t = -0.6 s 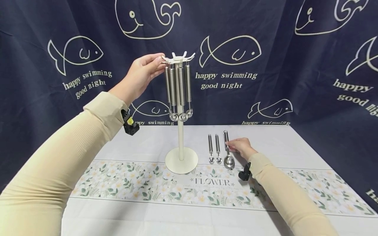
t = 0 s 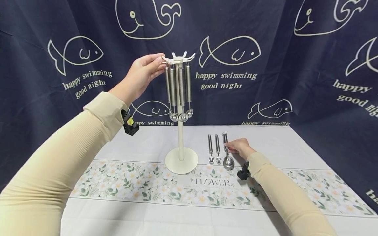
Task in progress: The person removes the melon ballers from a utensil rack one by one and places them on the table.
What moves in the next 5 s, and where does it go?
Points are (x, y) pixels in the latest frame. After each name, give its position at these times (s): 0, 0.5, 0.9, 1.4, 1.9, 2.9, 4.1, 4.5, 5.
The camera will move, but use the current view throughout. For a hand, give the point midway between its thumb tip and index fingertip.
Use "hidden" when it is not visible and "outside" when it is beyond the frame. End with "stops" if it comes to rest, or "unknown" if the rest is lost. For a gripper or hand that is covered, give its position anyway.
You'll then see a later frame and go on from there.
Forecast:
right hand: (231, 145) (230, 145) (231, 146) (231, 145) (235, 140) (220, 119) (193, 92) (194, 90) (198, 87)

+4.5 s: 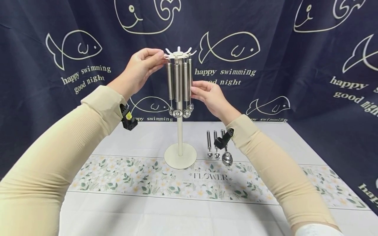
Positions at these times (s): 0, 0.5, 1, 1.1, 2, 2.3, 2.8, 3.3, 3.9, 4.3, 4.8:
steel melon baller: (190, 84) (193, 82) (198, 79) (199, 79) (209, 92) (210, 94) (213, 98) (216, 101) (220, 105) (224, 108) (228, 114)
right hand: (193, 86) (198, 84) (201, 83) (202, 83) (212, 94) (213, 96) (216, 99) (219, 103) (223, 107) (227, 110) (232, 115)

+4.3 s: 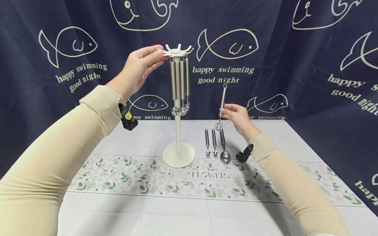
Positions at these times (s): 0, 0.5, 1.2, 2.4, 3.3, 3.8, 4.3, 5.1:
steel melon baller: (222, 107) (226, 112) (235, 121) (235, 138) (233, 143) stops
right hand: (226, 108) (230, 113) (238, 122) (239, 137) (238, 142) stops

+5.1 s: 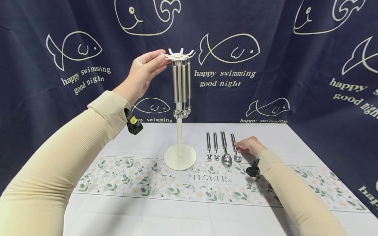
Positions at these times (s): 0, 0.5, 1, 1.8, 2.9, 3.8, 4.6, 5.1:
steel melon baller: (190, 86) (190, 86) (190, 86) (190, 86) (190, 86) (191, 86) (197, 82) (202, 86)
right hand: (239, 147) (242, 140) (237, 134) (214, 113) (195, 84) (194, 82) (201, 81) (207, 84)

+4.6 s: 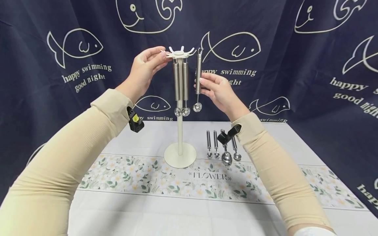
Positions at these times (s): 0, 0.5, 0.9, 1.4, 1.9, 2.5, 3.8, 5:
steel melon baller: (198, 79) (204, 84) (208, 89) (210, 92) (215, 97) (218, 103) (231, 115) (242, 127)
right hand: (202, 78) (208, 81) (212, 86) (214, 90) (219, 94) (222, 100) (236, 113) (246, 124)

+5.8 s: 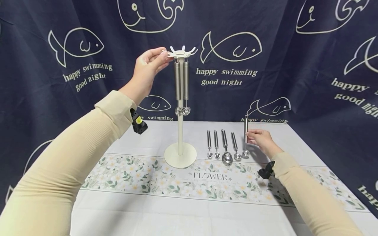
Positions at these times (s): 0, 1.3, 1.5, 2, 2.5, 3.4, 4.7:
steel melon baller: (246, 137) (244, 145) stops
right hand: (249, 133) (247, 142) (247, 142) (246, 143) (246, 143) (249, 143) (242, 131)

